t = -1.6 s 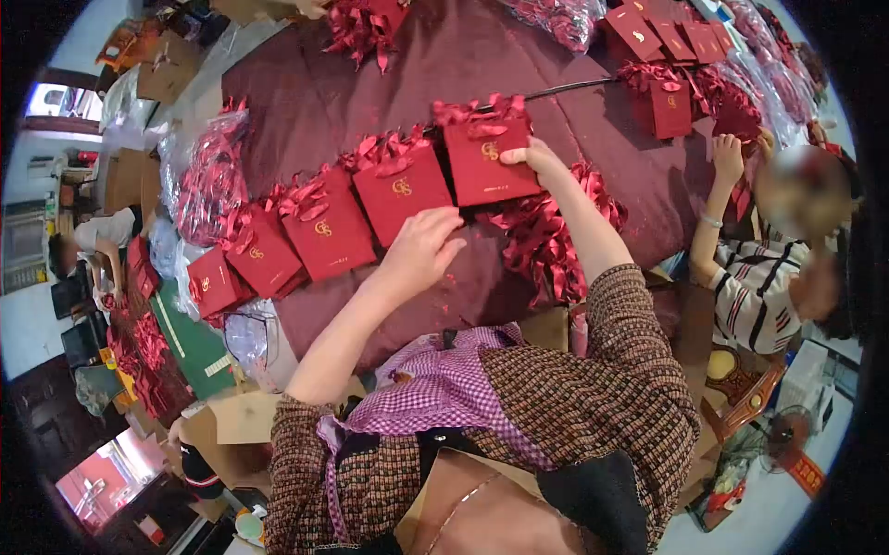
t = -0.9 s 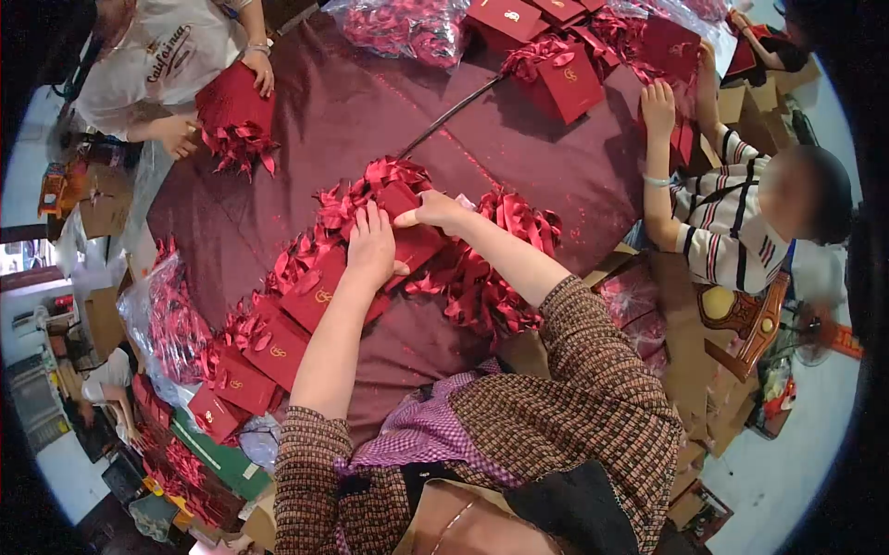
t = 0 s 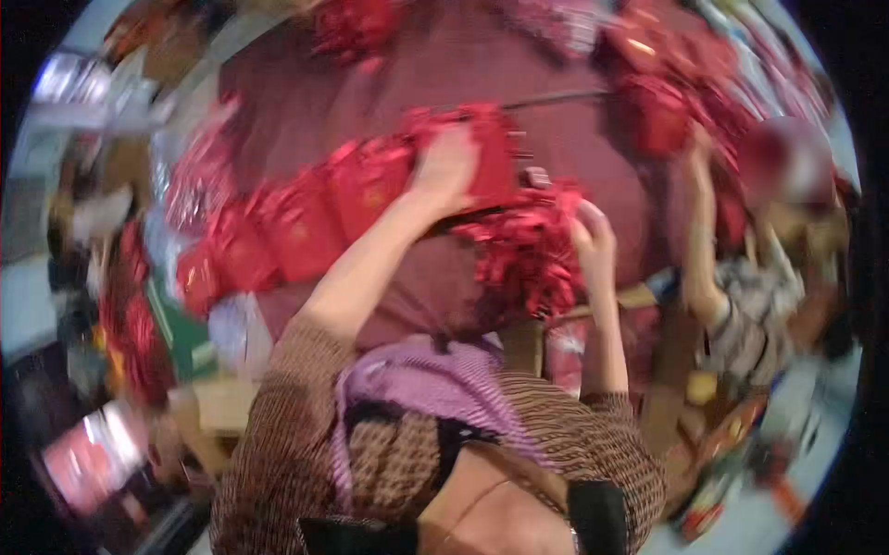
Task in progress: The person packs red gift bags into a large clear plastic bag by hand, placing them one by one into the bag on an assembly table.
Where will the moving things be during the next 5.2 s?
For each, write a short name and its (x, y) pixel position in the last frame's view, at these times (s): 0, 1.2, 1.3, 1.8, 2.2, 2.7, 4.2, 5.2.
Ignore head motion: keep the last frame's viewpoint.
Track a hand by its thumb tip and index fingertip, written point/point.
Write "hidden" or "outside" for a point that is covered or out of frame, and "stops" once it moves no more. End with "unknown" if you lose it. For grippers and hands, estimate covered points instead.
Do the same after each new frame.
stack of red gift bags: (661, 119) (659, 124) (656, 128) (650, 126) (634, 118) (624, 119) (344, 339) (308, 331)
left hand: (471, 199)/(474, 143) (653, 124)/(620, 101) (651, 112)/(634, 98) (647, 113)/(644, 113) (623, 104)/(622, 103) (611, 100)/(611, 91) (340, 340)/(342, 320) (332, 360)/(276, 320)
right hand: (574, 221)/(582, 201) (666, 122)/(691, 110) (660, 120)/(683, 116) (655, 115)/(673, 117) (680, 117)/(672, 113) (697, 132)/(676, 123) (363, 337)/(362, 302) (335, 328)/(313, 306)

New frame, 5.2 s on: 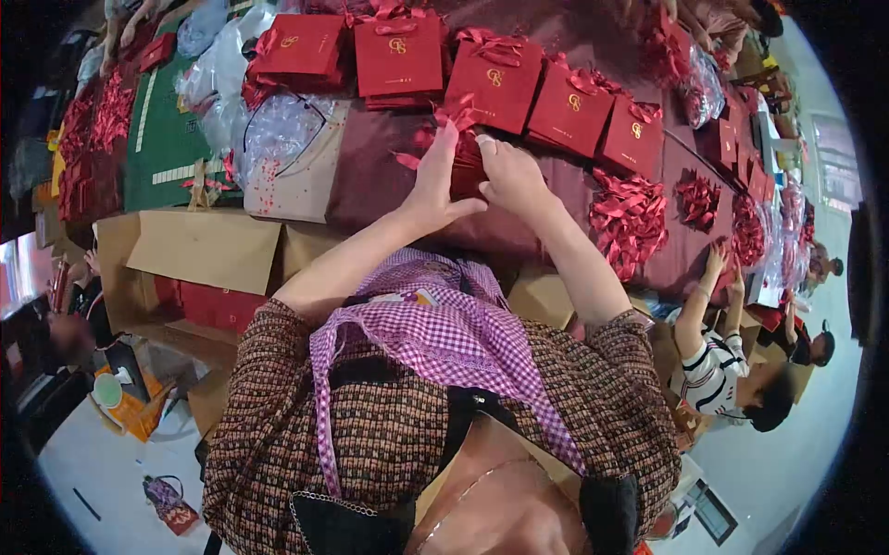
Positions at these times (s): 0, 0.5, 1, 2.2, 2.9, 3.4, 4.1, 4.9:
stack of red gift bags: (465, 162) (460, 175) (467, 182) (368, 167) (393, 153) stops
left hand: (484, 206)/(447, 126) (454, 197)/(458, 153) (449, 221)/(453, 149) (327, 162)/(291, 119) (395, 185)/(379, 134) (399, 186)/(389, 135) (403, 182)/(387, 131) (199, 124)/(204, 124)
right hand: (485, 180)/(484, 143) (487, 209)/(488, 147) (484, 207)/(506, 157) (381, 145)/(388, 124) (412, 137)/(411, 132) (430, 167)/(447, 147) (491, 201)/(483, 195) (469, 185)/(465, 181)

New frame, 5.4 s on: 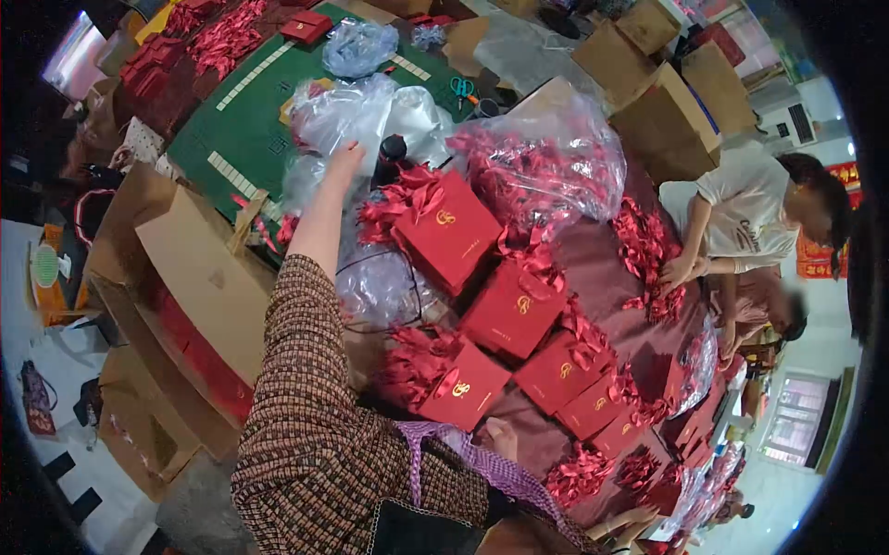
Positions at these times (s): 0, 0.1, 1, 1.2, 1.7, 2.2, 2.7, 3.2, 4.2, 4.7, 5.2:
clear plastic bag: (350, 118) (359, 118) (345, 94) (373, 46) (477, 362) (575, 403) (577, 487) (558, 467) (532, 464) (539, 517) (547, 527)
left hand: (364, 148)/(357, 139) (364, 144)/(355, 136) outside (455, 42)/outside (573, 548)/(605, 502) (498, 515)/(518, 518) (502, 451)/(515, 402) (562, 402)/(566, 400) (559, 425)/(556, 436) (547, 504)/(592, 474) (577, 499)/(579, 496)
right hand: (488, 423)/(483, 423) (490, 424)/(485, 423) (502, 429)/(495, 426) (521, 435)/(523, 424) (531, 403)/(541, 365) (648, 451)/(650, 429) (597, 509)/(613, 499) (617, 506)/(619, 494) (624, 471)/(621, 466) (583, 507)/(580, 500) outside/(581, 524)

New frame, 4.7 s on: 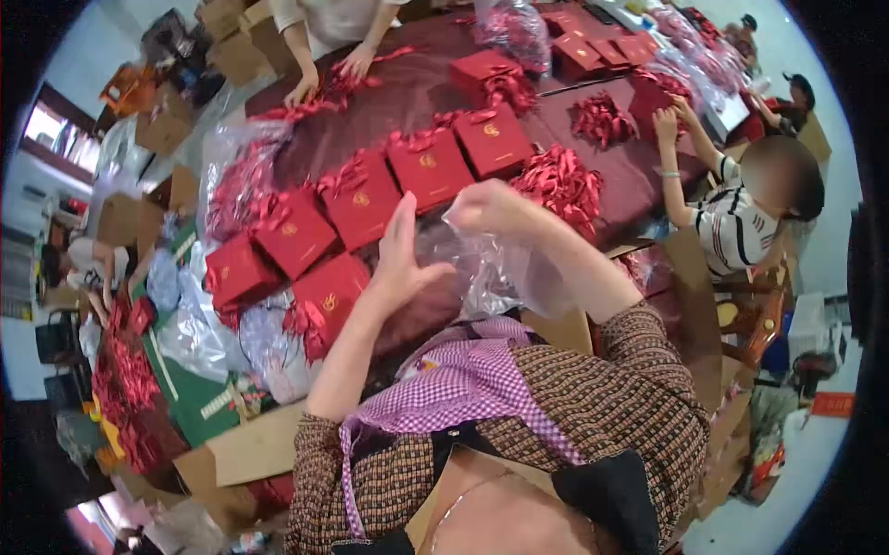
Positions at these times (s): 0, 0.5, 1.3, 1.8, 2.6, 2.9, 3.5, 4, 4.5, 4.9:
clear plastic bag: (493, 271) (495, 268) (478, 265) (442, 248) (416, 261) (398, 271) (411, 263) (349, 327) (355, 288) (347, 291)
left hand: (443, 261)/(409, 201) (406, 231)/(414, 226) (367, 226)/(377, 225) (331, 214)/(346, 216) (391, 224)/(394, 219) (360, 241)/(366, 237) (363, 321)/(354, 295) (278, 334)/(276, 330) (325, 347)/(314, 329) (279, 325)/(283, 317)
right hand: (460, 218)/(460, 218) (503, 239)/(474, 228) (492, 213)/(492, 226) (469, 205)/(473, 203) (395, 236)/(401, 226) (399, 235)/(409, 227) (467, 167)/(457, 169) (434, 308)/(396, 286) (394, 203)/(379, 219) (412, 231)/(400, 236)

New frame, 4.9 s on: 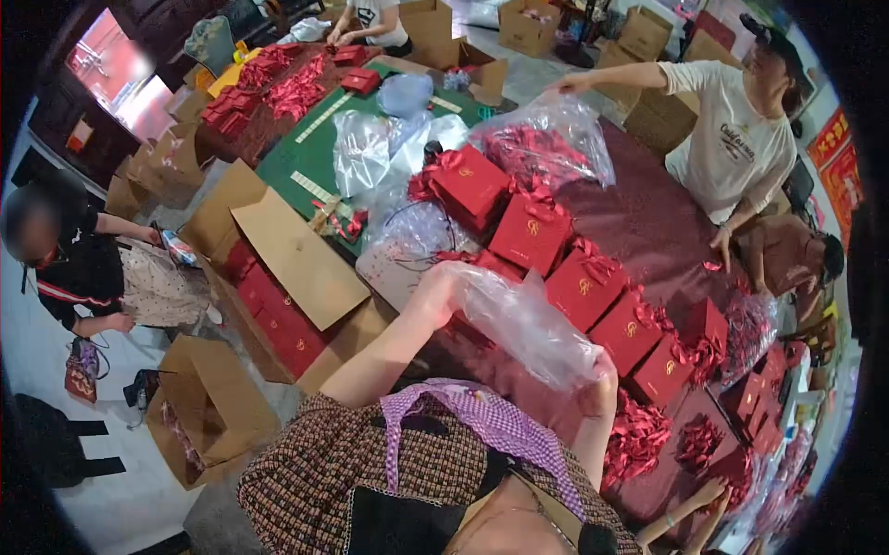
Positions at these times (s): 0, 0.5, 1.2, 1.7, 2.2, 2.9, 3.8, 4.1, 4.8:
clear plastic bag: (528, 326) (531, 329) (529, 322) (548, 333) (566, 360) (559, 377) (558, 367) (563, 385) (559, 377)
left hand: (466, 267)/(476, 268) (483, 288)/(489, 283) (477, 272)/(483, 272) (525, 293)/(532, 296) (547, 318)/(558, 317) (560, 344)/(565, 330) (552, 336)/(551, 337) (541, 360)/(536, 356) (539, 336)/(540, 336)
right hand: (601, 365)/(584, 350) (594, 351)/(589, 344) (606, 341)/(596, 330) (591, 357)/(592, 342) (550, 367)/(555, 370) (548, 363)/(554, 355) (543, 385)/(556, 357) (583, 374)/(591, 359) (535, 416)/(541, 405)

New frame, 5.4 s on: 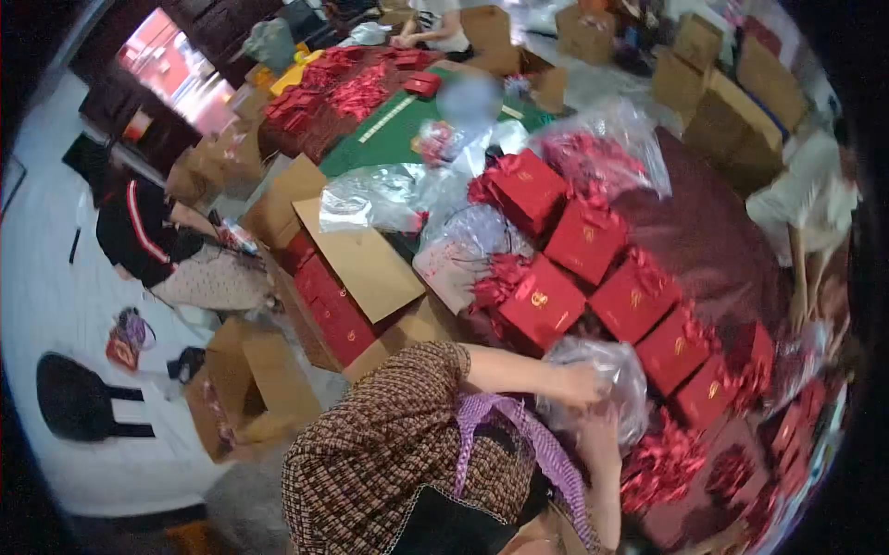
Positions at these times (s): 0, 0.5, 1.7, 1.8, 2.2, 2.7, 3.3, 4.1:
stack of red gift bags: (542, 302) (542, 302) (542, 302) (542, 302) (542, 302) (537, 302) (533, 300) (518, 305)
left hand: (583, 409)/(592, 397) (573, 395)/(599, 380) (574, 413)/(584, 404) (578, 408)/(586, 399) (529, 325)/(523, 333) (518, 309)/(514, 317) (521, 306)/(519, 302) (502, 301)/(506, 295)
right hand: (582, 426)/(586, 415) (591, 397)/(604, 372) (613, 394)/(615, 386) (608, 398)/(609, 394) (594, 369)/(590, 361) (540, 287)/(554, 267) (537, 288)/(554, 271) (533, 295)/(549, 275)

